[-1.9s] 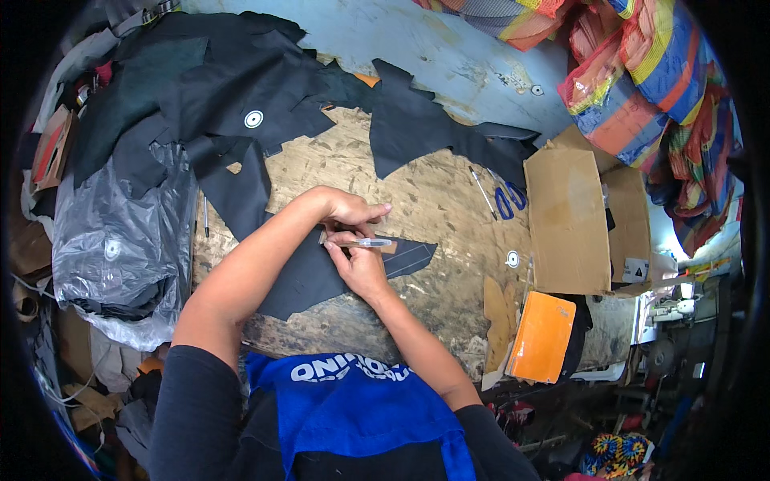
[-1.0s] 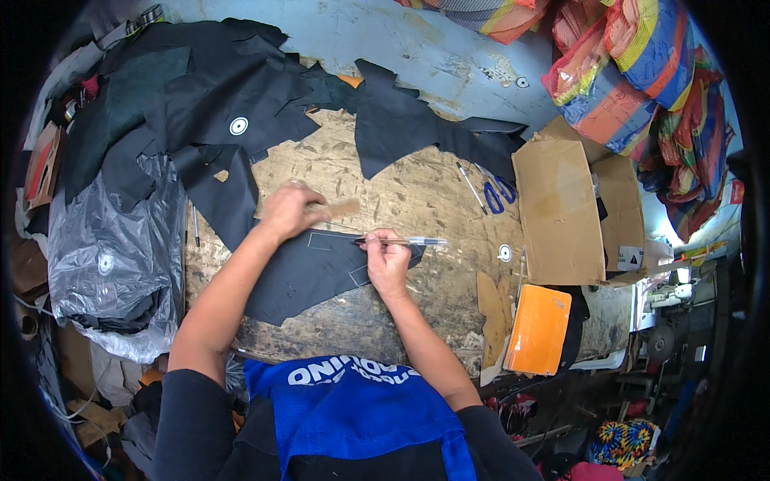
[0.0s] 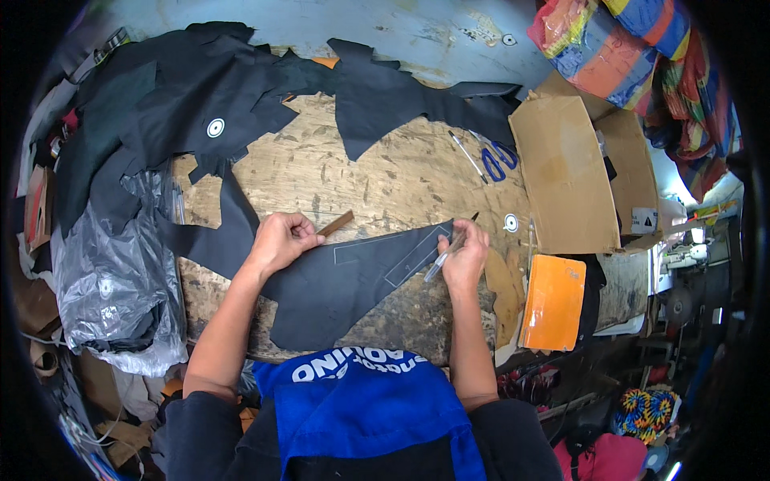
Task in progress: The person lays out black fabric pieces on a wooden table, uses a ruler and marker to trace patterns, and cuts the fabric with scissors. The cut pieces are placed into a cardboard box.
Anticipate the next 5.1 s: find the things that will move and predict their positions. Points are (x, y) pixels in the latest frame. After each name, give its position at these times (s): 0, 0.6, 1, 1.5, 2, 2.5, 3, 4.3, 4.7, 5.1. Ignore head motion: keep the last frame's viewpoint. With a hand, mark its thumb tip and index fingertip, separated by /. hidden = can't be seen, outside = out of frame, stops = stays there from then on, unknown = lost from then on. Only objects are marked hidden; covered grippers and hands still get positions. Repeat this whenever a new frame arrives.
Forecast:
clear marking pen: (449, 250) (423, 259) (418, 257) (424, 262) (450, 239) (443, 235) (404, 250) (403, 253) (393, 252) (410, 239)
brown cardboard ruler strip: (325, 231) (371, 250) (370, 249) (371, 248) (371, 247) (372, 246) (372, 245) (344, 296) (333, 305) (332, 305)
left hand: (324, 244)/(313, 241) (307, 249)/(304, 240) (390, 305)/(383, 267) (390, 304)/(379, 265) (388, 304)/(378, 265) (386, 297)/(378, 260) (387, 211)/(379, 222) (347, 345)/(348, 312) (326, 335)/(335, 318) (319, 315)/(314, 302)
right hand: (441, 236)/(451, 227) (403, 239)/(412, 230) (406, 239)/(415, 229) (410, 241)/(417, 233) (413, 232)/(413, 232) (414, 229)/(414, 232) (367, 249)/(368, 248) (364, 246)/(366, 245) (359, 245)/(361, 246) (370, 236)/(373, 242)

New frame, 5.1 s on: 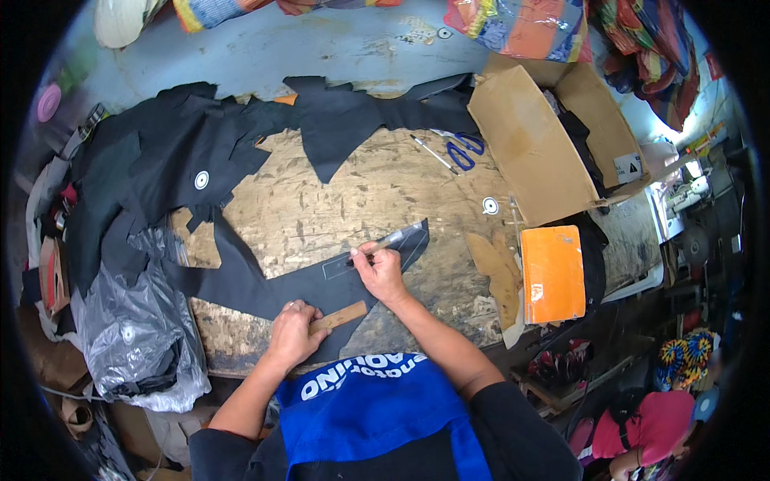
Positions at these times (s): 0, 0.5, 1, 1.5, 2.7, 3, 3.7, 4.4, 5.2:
clear marking pen: (385, 242) (412, 184) (420, 184) stops
brown cardboard ruler strip: (334, 319) (355, 170) (384, 171) stops
blue-handled scissors: (457, 144) (457, 144) (456, 147) (471, 206) (393, 330) (383, 329) (347, 328) (336, 318) (443, 267)
left hand: (324, 330)/(318, 319) (363, 174)/(351, 176) (354, 314)/(341, 290) (353, 335)/(344, 314) (356, 327)/(354, 324) (354, 326)/(351, 324) (341, 325)/(337, 326) (330, 327)/(325, 326) (313, 321)/(310, 332)
right hand: (355, 248)/(359, 253) (403, 204)/(416, 211) (464, 153)/(463, 144) (472, 214)/(466, 214) (391, 347)/(420, 345) (379, 345)/(408, 343) (345, 339)/(362, 340) (332, 331)/(349, 330) (369, 289)/(381, 265)

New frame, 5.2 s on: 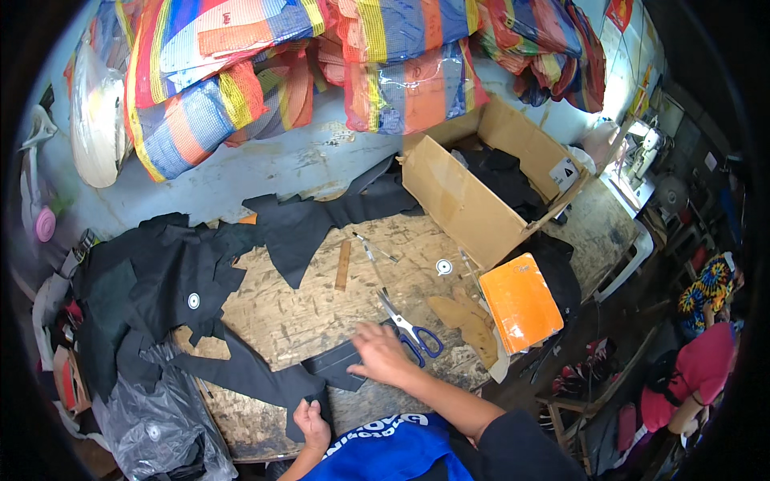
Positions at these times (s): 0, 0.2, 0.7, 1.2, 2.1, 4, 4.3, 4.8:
brown cardboard ruler strip: (343, 265) (343, 265) (343, 265) (343, 265) hidden (416, 343) (390, 336) hidden
blue-handled scissors: (407, 329) (407, 329) (407, 329) (407, 329) (407, 329) (375, 321) (312, 312) (312, 312)
forked black fabric piece: (265, 382) (263, 382) (261, 380) (318, 350) (281, 244) (290, 227) stops
black fabric piece with traced outlines: (343, 363) (351, 361) (510, 160) (503, 171) hidden hidden hidden hidden
bunch of cardboard pattern templates: (469, 327) (469, 327) (469, 327) (469, 327) hidden (454, 332) (434, 330) (430, 325)
left hand: (314, 401)/(315, 411) (315, 399)/(313, 413) (317, 397)/(312, 411) (361, 349)/(357, 335) (209, 284)/(198, 287) (406, 362)/(404, 351) (382, 358)/(377, 354) (421, 367)/(412, 339)
right hand: (356, 364)/(361, 341) (340, 365)/(340, 345) (524, 145)/(527, 150) (474, 223)/(484, 207) (360, 216)/(368, 206) (448, 353)/(487, 337) (436, 348)/(474, 330) (441, 338)/(467, 323)

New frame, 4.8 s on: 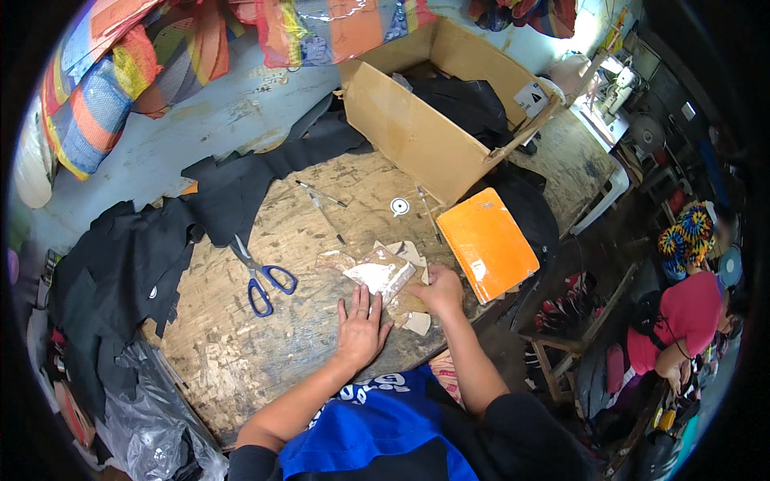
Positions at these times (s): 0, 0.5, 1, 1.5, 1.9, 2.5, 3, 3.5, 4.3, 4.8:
bunch of cardboard pattern templates: (392, 278) (367, 267) (319, 226) (231, 257) stops
folded stack of black fabric: hidden hidden (175, 470) (175, 470) (175, 470) (164, 468) (161, 464) (164, 467) (170, 477) outside
left hand: (390, 324)/(376, 294) (387, 328)/(369, 291) (269, 411)/(260, 403) (168, 447)/(153, 448) (126, 418)/(130, 414) (117, 442)/(125, 435) (176, 466)/(184, 477) (178, 448)/(191, 467) (195, 443)/(184, 447) outside/(221, 480)
right hand: (407, 289)/(434, 270) (378, 279)/(394, 259) (331, 227)/(327, 206) (255, 283)/(235, 249) (183, 455)/(167, 444) (159, 458)/(129, 444) (153, 443)/(133, 444) (143, 444)/(136, 461) (158, 472)/(148, 468) outside

